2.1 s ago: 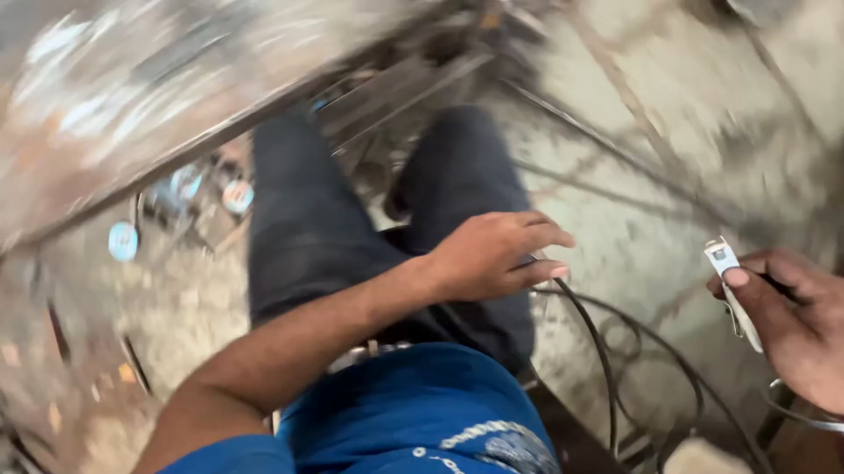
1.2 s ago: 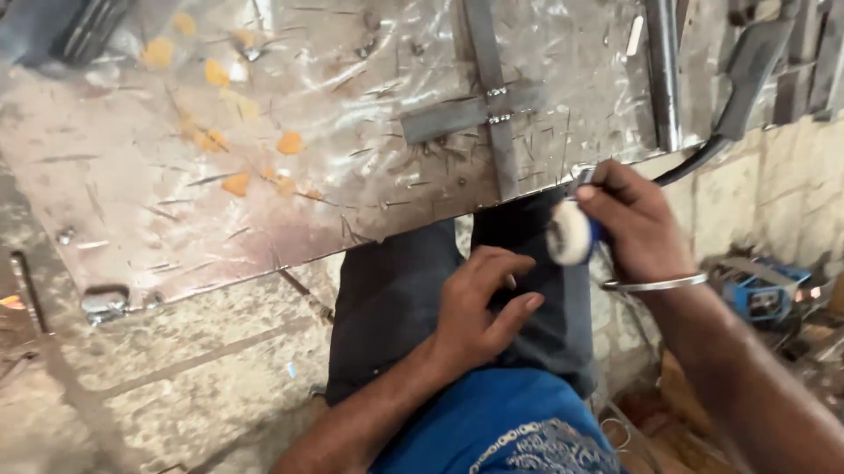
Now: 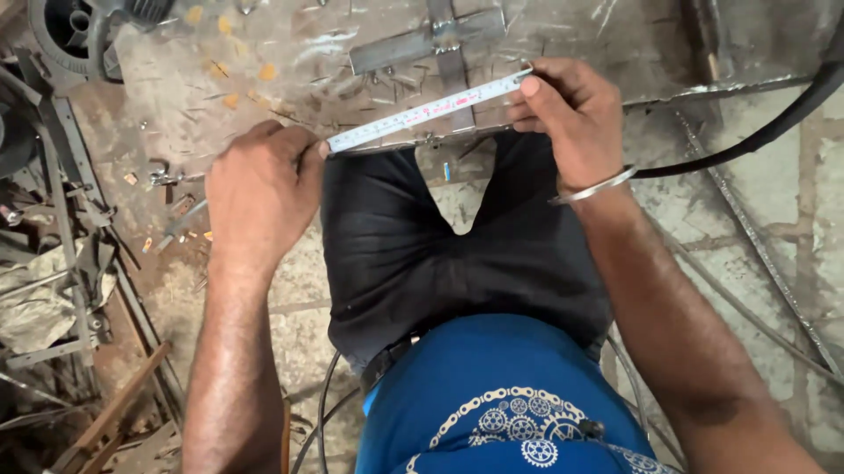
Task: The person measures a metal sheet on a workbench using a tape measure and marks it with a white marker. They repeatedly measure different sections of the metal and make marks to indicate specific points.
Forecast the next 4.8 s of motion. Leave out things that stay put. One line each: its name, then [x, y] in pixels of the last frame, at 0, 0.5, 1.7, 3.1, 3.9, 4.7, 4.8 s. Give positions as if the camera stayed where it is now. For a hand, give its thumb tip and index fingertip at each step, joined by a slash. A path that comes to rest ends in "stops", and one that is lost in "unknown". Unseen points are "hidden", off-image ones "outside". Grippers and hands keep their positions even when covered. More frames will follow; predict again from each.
blue and white tape measure: [293, 161] [305, 105] [298, 102] [343, 88] [351, 87] stops
left hand: [321, 146]/[310, 153] [327, 93]/[313, 93] [317, 90]/[313, 80] [364, 76]/[351, 73] [360, 76]/[356, 62] stops
right hand: [535, 81]/[531, 70] [512, 28]/[513, 45] [514, 44]/[517, 40] [508, 51]/[512, 40] stops

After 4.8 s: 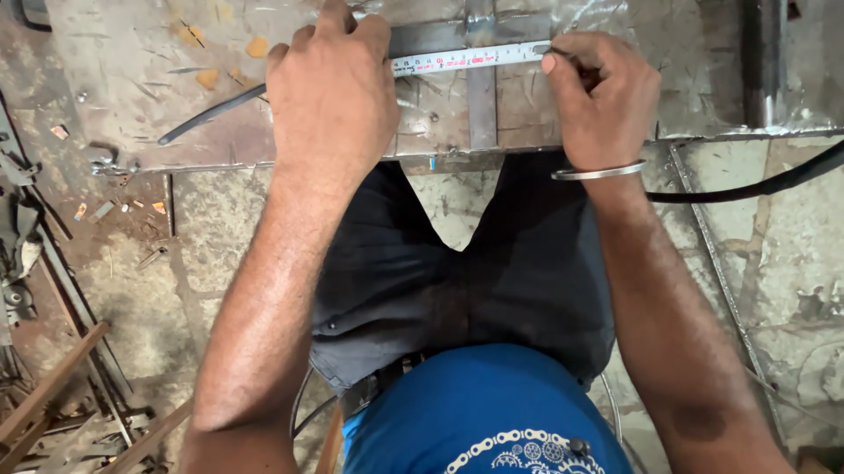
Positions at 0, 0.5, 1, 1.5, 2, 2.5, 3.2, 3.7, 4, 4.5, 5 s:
blue and white tape measure: [359, 75] [357, 78] [356, 77] [358, 86] [438, 155] [521, 232] [285, 137] [261, 80] [268, 74] [278, 79] [271, 82]
left hand: [378, 65]/[370, 50] [376, 64]/[368, 50] [381, 65]/[370, 52] [379, 76]/[371, 59] [443, 121]/[441, 128] [513, 162]/[511, 167] [319, 127]/[329, 132] [288, 68]/[280, 69] [293, 64]/[292, 64] [298, 66]/[303, 59] [292, 75]/[280, 70]
right hand: [549, 63]/[561, 46] [549, 62]/[560, 44] [549, 65]/[558, 47] [550, 65]/[557, 54] [537, 146]/[521, 117] [527, 183]/[512, 159] [536, 143]/[528, 137] [563, 106]/[554, 102] [556, 100]/[554, 95] [554, 99]/[553, 97] [617, 130]/[615, 120]

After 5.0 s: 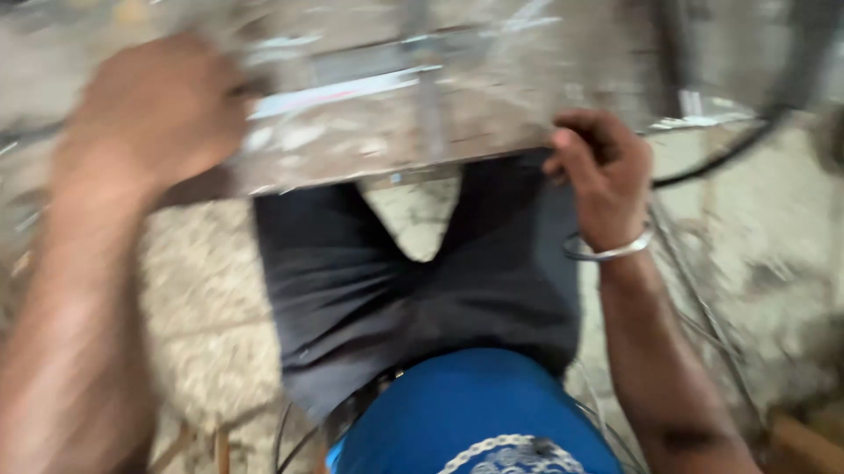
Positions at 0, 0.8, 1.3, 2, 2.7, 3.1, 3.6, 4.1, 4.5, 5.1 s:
blue and white tape measure: [218, 112] [218, 119] [222, 124] [220, 119] [225, 115] [223, 114] [177, 160] [462, 173] [550, 158] hidden
white chalk marker: hidden hidden [375, 33] [341, 74] [338, 69] [345, 55] [448, 39] [572, 20] stops
left hand: [238, 103]/[226, 99] [231, 107]/[250, 97] [228, 122]/[241, 114] [225, 116]/[229, 105] [228, 116]/[230, 108] [225, 114]/[230, 106] [225, 136]/[225, 153] [461, 143]/[468, 143] [89, 134]/[111, 124] unknown
right hand: [563, 133]/[560, 124] outside [426, 40]/[421, 32] [394, 80]/[378, 77] [395, 75]/[378, 69] [410, 67]/[395, 60] [546, 79]/[544, 59] [471, 197]/[459, 139] [528, 128]/[544, 126] [553, 48]/[568, 57]

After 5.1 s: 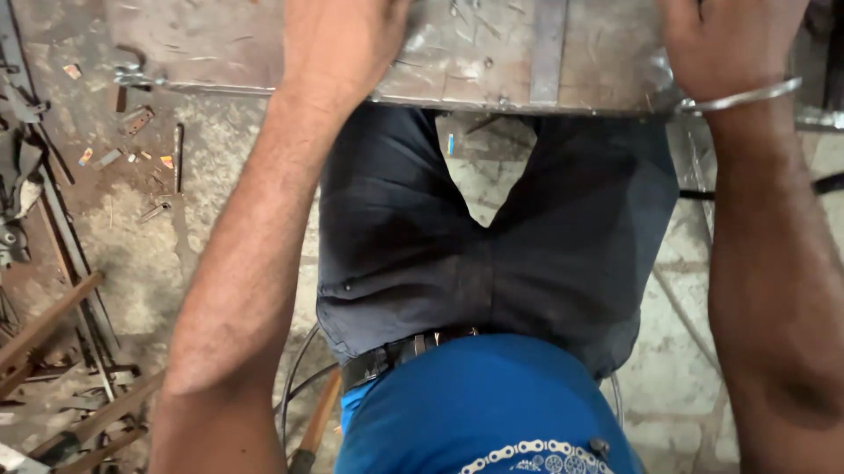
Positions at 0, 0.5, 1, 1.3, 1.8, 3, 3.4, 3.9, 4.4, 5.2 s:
blue and white tape measure: hidden hidden outside outside outside [648, 116] [726, 70] stops
right hand: [689, 6]/[702, 20] outside/[701, 9] outside outside [672, 4]/outside [623, 70]/[652, 51] outside outside [510, 4]/outside [502, 14]/[495, 1]

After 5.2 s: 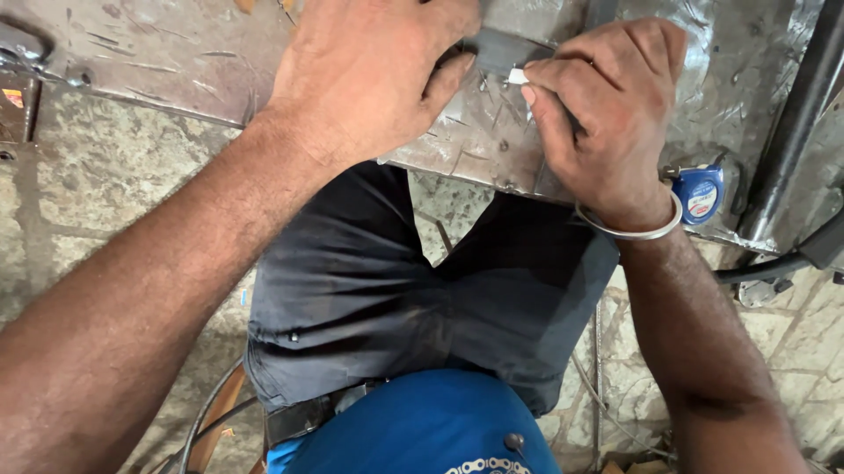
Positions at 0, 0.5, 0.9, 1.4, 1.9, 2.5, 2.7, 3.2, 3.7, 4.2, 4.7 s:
white chalk marker: [522, 76] [524, 66] [529, 50] [571, 21] [534, 59] [533, 35] [594, 10] [750, 125] [638, 185] [635, 212] [633, 239]
left hand: [458, 63]/[451, 41] [459, 63]/[456, 37] [459, 62]/[452, 38] [460, 63]/[467, 17] [460, 58]/[461, 26] [459, 58]/[452, 29] [460, 57]/[465, 8] [428, 10]/outside outside [517, 188]/[510, 171] [566, 194]/[530, 155]
right hand: [540, 96]/[541, 85] [542, 85]/[540, 73] [552, 82]/[547, 62] [587, 44]/[584, 35] [550, 79]/[548, 64] [553, 66]/[549, 49] [593, 40]/[593, 22] [735, 141]/[749, 126] [558, 189]/[588, 172] [533, 195]/[572, 186] [583, 212]/[602, 194]

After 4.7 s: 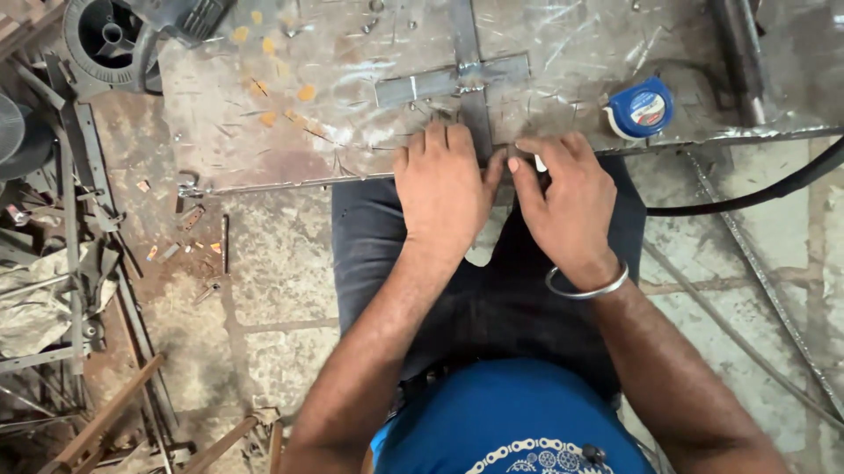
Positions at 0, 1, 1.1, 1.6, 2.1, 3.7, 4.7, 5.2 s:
blue and white tape measure: [640, 109] [634, 104] [628, 102] [526, 191] [623, 80] [691, 37] [445, 228] [420, 230]
white chalk marker: [539, 162] [637, 62] hidden hidden hidden hidden hidden hidden
left hand: [502, 156]/[457, 138] [433, 137]/[423, 109] [474, 164]/[470, 142] [505, 184]/[493, 187] [194, 115]/[196, 124] unknown
right hand: [513, 162]/[522, 143] [600, 128]/[633, 78] [588, 126]/[624, 78] [488, 214]/[504, 167] [638, 81]/[650, 76] [649, 61]/[656, 66] [435, 197]/[437, 187] [440, 228]/[441, 214]

